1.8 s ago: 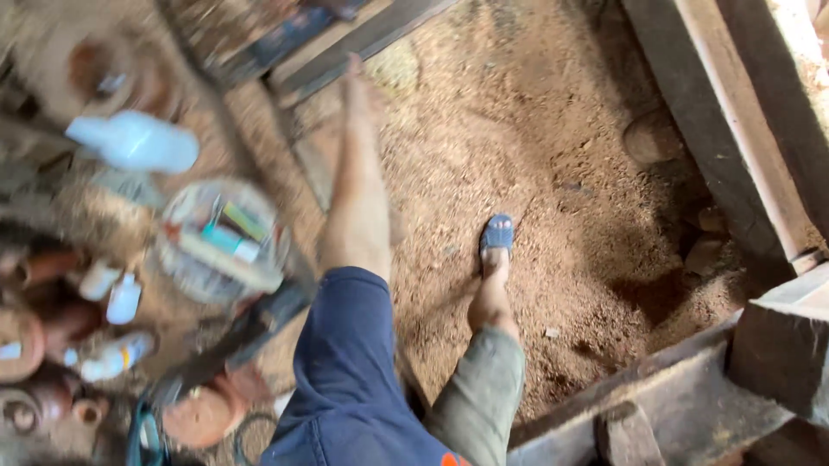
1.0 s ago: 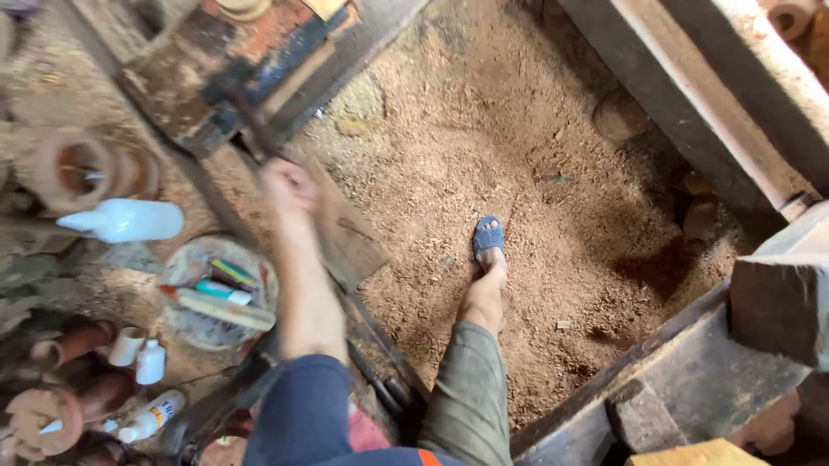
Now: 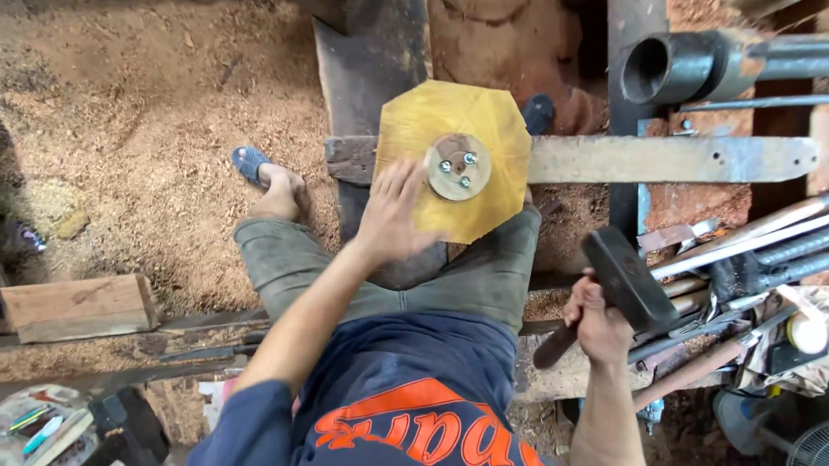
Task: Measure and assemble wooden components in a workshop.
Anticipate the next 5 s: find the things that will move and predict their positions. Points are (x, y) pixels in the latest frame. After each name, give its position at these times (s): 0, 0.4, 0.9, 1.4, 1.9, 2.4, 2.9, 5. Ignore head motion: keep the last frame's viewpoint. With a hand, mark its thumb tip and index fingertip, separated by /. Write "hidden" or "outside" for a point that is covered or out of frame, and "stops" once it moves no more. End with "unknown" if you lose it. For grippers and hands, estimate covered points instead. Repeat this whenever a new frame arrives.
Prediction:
steel hammer with dark wooden handle: (611, 295) (531, 218) (512, 182) (516, 219) (507, 204) (509, 203) (477, 179) (577, 369)
left hand: (446, 232)/(423, 164) (467, 203)/(455, 121) (470, 199)/(461, 125) (468, 200)/(459, 123) (468, 202)/(458, 123) (461, 206)/(448, 124) (467, 204)/(446, 130) (403, 178)/(385, 135)
right hand: (587, 288)/(585, 271) (519, 217)/(515, 210) (493, 190)/(496, 201) (504, 231)/(504, 225) (490, 209)/(492, 195) (492, 210)/(490, 202) (469, 191)/(468, 177) (617, 386)/(617, 394)

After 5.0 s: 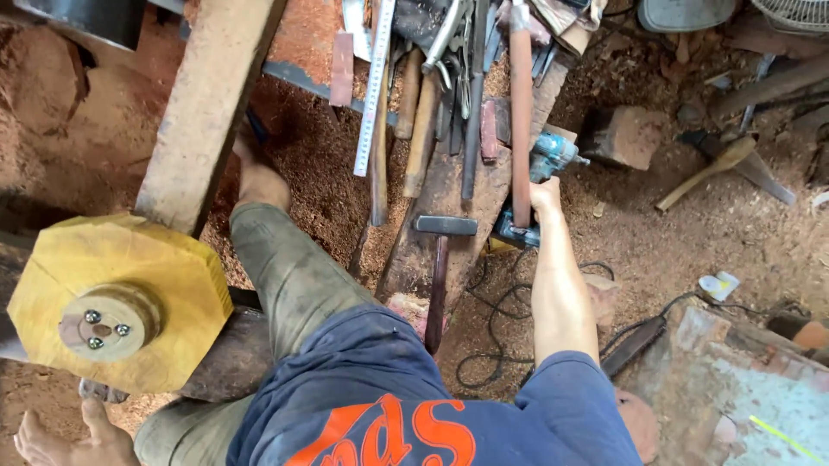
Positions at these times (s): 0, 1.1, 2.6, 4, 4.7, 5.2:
teal cordless impact driver: (541, 179) (504, 226) (86, 373) (53, 371) (28, 321) (56, 302)
left hand: (83, 404)/(10, 422) (29, 388)/outside (106, 364)/(11, 336) (94, 360)/(14, 333) (102, 362)/(18, 329) (101, 360)/(22, 325)
right hand: (512, 179)/(528, 176) (502, 275)/(507, 244) (108, 390)/(89, 344) (86, 382)/(60, 346) (54, 340)/(53, 305) (63, 314)/(69, 289)

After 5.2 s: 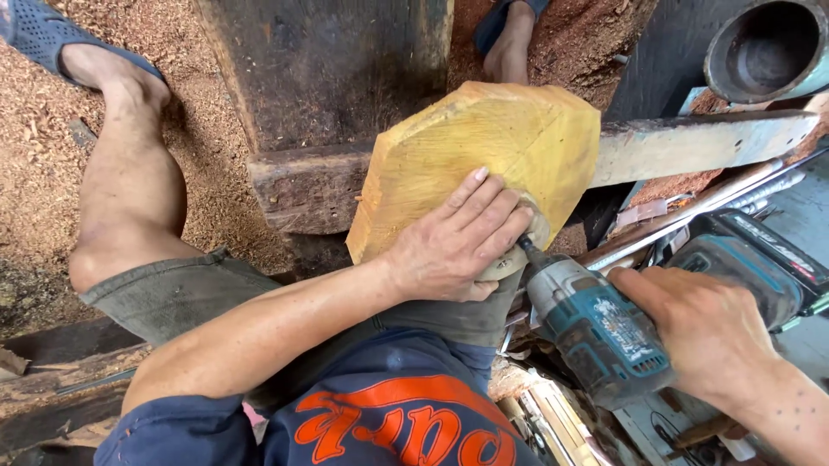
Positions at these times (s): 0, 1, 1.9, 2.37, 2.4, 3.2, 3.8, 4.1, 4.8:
teal cordless impact driver: (641, 311) (654, 315) (603, 346) (614, 331) (615, 332) (620, 314) (658, 384) (680, 426) (281, 126)
yellow octagonal wood slab with round wooden disc: (477, 176) (482, 196) (475, 188) (475, 181) (475, 181) (483, 188) (490, 225) (641, 324) (641, 324)
left hand: (488, 282)/(529, 208) (488, 303)/(533, 212) (475, 295)/(531, 201) (469, 290)/(528, 201) (469, 290)/(527, 201) (475, 291)/(530, 200) (480, 321)/(535, 222) outside/(645, 386) (324, 141)/(264, 105)
right hand: (640, 329)/(618, 276) (632, 315)/(624, 272) (581, 354)/(570, 293) (609, 336)/(586, 287) (611, 334)/(586, 285) (602, 324)/(581, 274) (662, 404)/(654, 346) (647, 465)/(656, 429) (530, 395)/(538, 384)

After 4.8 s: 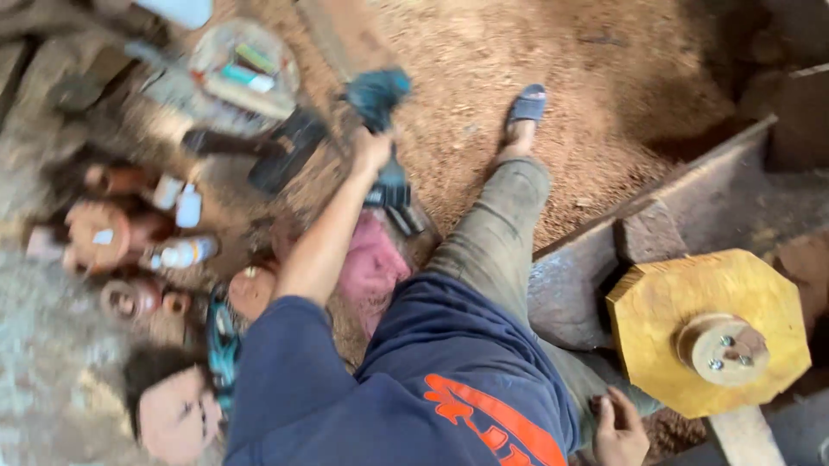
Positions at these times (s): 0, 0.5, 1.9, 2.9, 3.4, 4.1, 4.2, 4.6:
teal cordless impact driver: (380, 129) (89, 395) hidden hidden hidden hidden hidden hidden
yellow octagonal wood slab with round wooden disc: (709, 333) (709, 333) (476, 192) (424, 202) (479, 178) (507, 150) (514, 126) outside
left hand: (402, 131)/(372, 123) (93, 349)/(66, 382) outside outside outside/(491, 79) outside outside outside
right hand: (608, 400)/(614, 387) (603, 272)/(604, 265) (678, 201)/(628, 207) (620, 236)/(566, 265) (670, 232)/outside outside outside (572, 157)/(597, 132)

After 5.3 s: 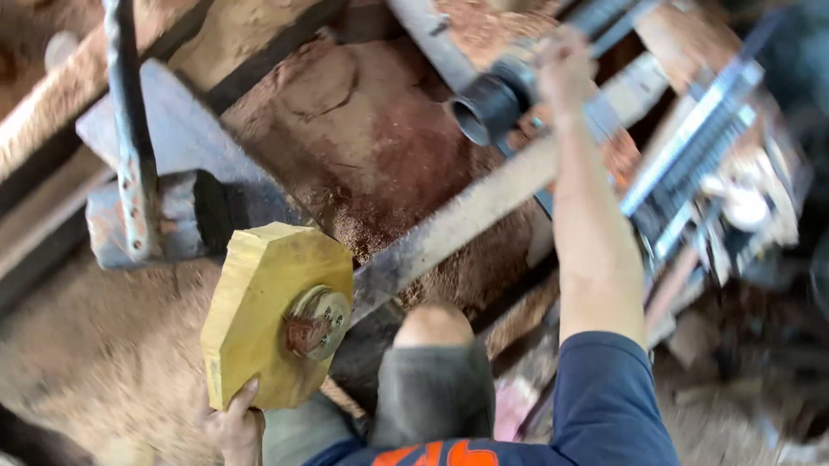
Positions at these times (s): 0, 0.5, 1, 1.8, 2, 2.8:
yellow octagonal wood slab with round wooden disc: (277, 316) (313, 343) (315, 331) (276, 346) (281, 348) (268, 359)
small translucent glue bottle: hidden outside (497, 72) (332, 345) (336, 347) (362, 346)
left hand: (252, 381)/(252, 375) (313, 413)/(282, 402) (303, 412)/(267, 387) (279, 420)/(246, 395) (283, 425)/(255, 393) (291, 422)/(257, 397)
right hand: (543, 39)/(546, 41) outside (432, 170)/(432, 135) (336, 358)/(320, 332) (340, 355)/(319, 335) (367, 340)/(341, 333)

